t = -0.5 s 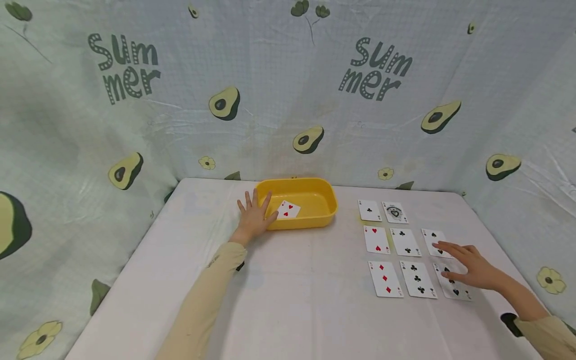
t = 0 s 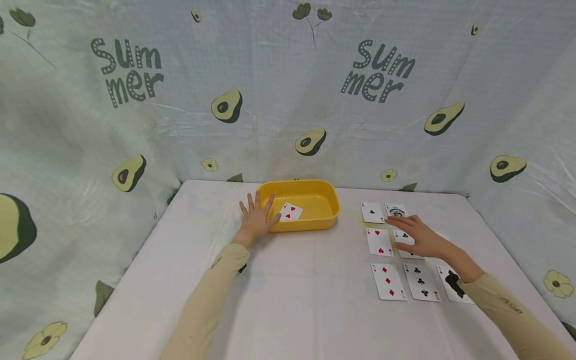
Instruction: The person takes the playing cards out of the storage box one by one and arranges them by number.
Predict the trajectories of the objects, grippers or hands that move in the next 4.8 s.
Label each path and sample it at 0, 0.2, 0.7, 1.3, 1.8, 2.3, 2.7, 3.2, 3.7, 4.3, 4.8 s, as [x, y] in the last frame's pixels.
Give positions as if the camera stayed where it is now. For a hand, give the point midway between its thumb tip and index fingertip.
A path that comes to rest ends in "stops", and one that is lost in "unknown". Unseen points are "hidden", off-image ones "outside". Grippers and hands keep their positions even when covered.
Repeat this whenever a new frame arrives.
three of hearts playing card: [291, 212] [291, 212] [291, 212] [291, 212] [291, 212] [289, 211] [297, 206] [299, 207] [304, 202] [315, 197] [330, 205]
right hand: [385, 234] [366, 229] [332, 211] [301, 208] [289, 212] [289, 210] [295, 211] [298, 209] [303, 202] [315, 197] [331, 206]

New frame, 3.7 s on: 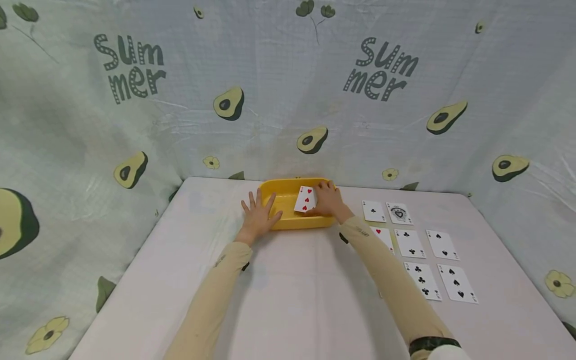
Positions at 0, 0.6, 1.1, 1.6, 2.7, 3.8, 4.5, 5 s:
three of hearts playing card: [306, 200] [316, 195] [332, 204] [366, 218] [456, 263] [491, 279] stops
right hand: [304, 201] [317, 196] [333, 205] [366, 219] [455, 262] [492, 278] stops

